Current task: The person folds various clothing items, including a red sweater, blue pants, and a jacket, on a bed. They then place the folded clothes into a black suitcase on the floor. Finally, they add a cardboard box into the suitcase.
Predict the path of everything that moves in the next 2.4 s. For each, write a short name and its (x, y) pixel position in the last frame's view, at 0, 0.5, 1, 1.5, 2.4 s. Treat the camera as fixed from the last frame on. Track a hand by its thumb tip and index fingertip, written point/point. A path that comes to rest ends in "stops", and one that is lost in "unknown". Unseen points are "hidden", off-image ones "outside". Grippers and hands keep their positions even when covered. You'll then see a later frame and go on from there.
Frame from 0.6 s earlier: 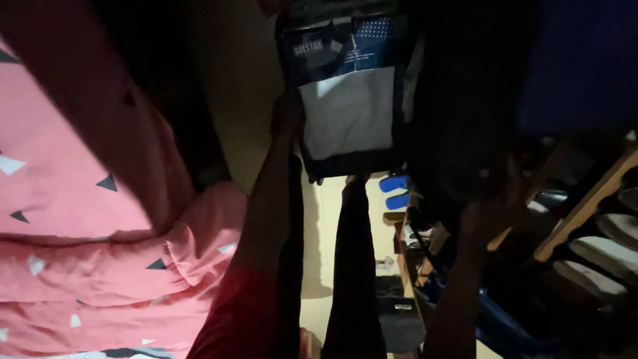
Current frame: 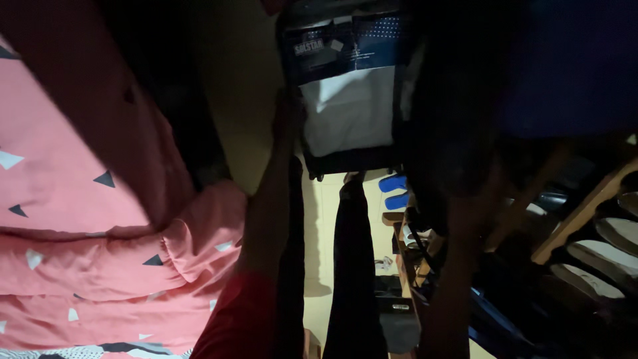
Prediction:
flat cardboard box: hidden hidden outside outside (345, 129)
left hand: (301, 99)/(295, 93) (285, 35)/(272, 24) outside outside (311, 165)/(296, 151)
right hand: (456, 171)/(491, 154) (461, 166)/(485, 158) (432, 134)/(475, 104) (430, 33)/(440, 2) (381, 130)/(390, 111)

